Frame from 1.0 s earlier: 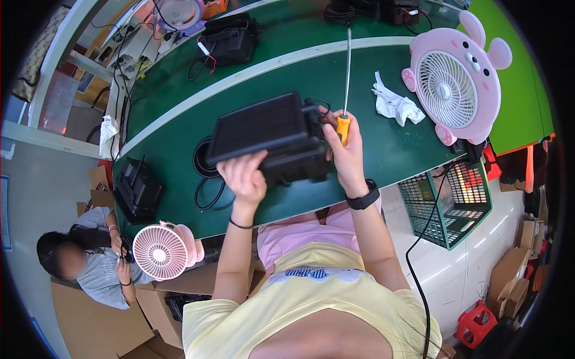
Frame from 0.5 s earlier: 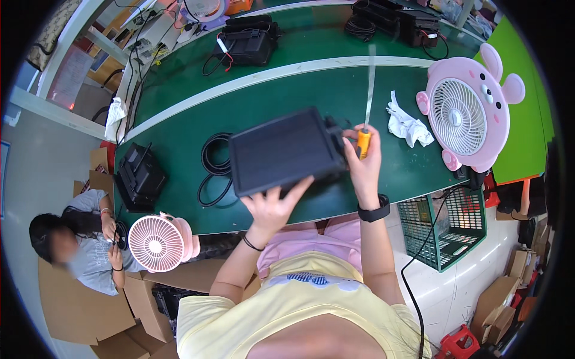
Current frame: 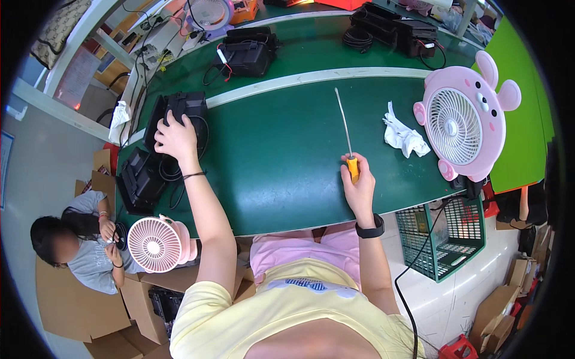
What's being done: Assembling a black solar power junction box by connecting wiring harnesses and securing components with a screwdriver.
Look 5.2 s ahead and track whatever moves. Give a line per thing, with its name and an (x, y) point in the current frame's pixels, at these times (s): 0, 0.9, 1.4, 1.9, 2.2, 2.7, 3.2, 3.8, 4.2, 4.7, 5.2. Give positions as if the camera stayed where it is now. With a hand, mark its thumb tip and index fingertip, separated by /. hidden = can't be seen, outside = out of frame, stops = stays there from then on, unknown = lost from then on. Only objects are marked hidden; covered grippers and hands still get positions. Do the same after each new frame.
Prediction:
black solar junction box: (247, 53) (258, 56) (321, 86) (320, 138) (315, 145) (319, 149) (323, 153) (320, 147) (318, 149) (317, 152) (320, 154)
yellow-handled screwdriver: (349, 151) (345, 148) (367, 145) (382, 150) (380, 158) (383, 170) (384, 171) (387, 164) (386, 165) (395, 156) (365, 104)
coiled black cable: hidden hidden hidden (325, 147) (322, 164) (331, 176) (223, 175) stops
red wire with white connector: (223, 57) (250, 64) (291, 114) hidden hidden hidden (295, 204) (306, 197) (291, 163) (333, 186) (338, 192)
left hand: (183, 117)/(170, 112) (262, 73)/(259, 82) (303, 93)/(296, 73) (313, 181)/(311, 169) (308, 209)/(309, 193) (325, 186)/(337, 161) (267, 197)/(283, 185) (293, 205)/(300, 200) (282, 169)/(286, 156) (339, 211)/(358, 175) (328, 206)/(345, 182)
right hand: (345, 165)/(351, 155) (342, 163)/(348, 151) (355, 158)/(363, 150) (370, 161)/(373, 152) (359, 173)/(369, 160) (361, 187)/(373, 172) (361, 187)/(374, 172) (363, 175)/(376, 165) (359, 177)/(374, 166) (375, 166)/(384, 157) (356, 131)/(364, 114)

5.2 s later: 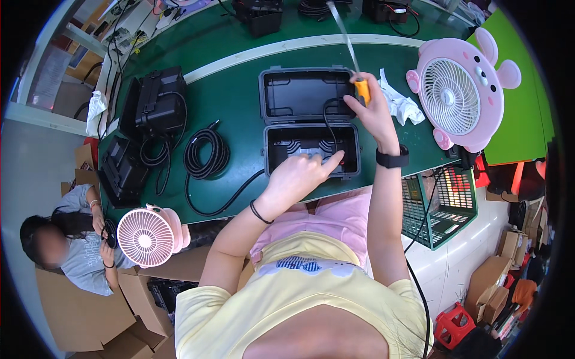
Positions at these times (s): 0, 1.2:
yellow-handled screwdriver: (356, 68) (367, 109)
left hand: (321, 176)/(338, 150) (288, 145)/(260, 129)
right hand: (346, 97)/(355, 79) (355, 118)/(362, 113)

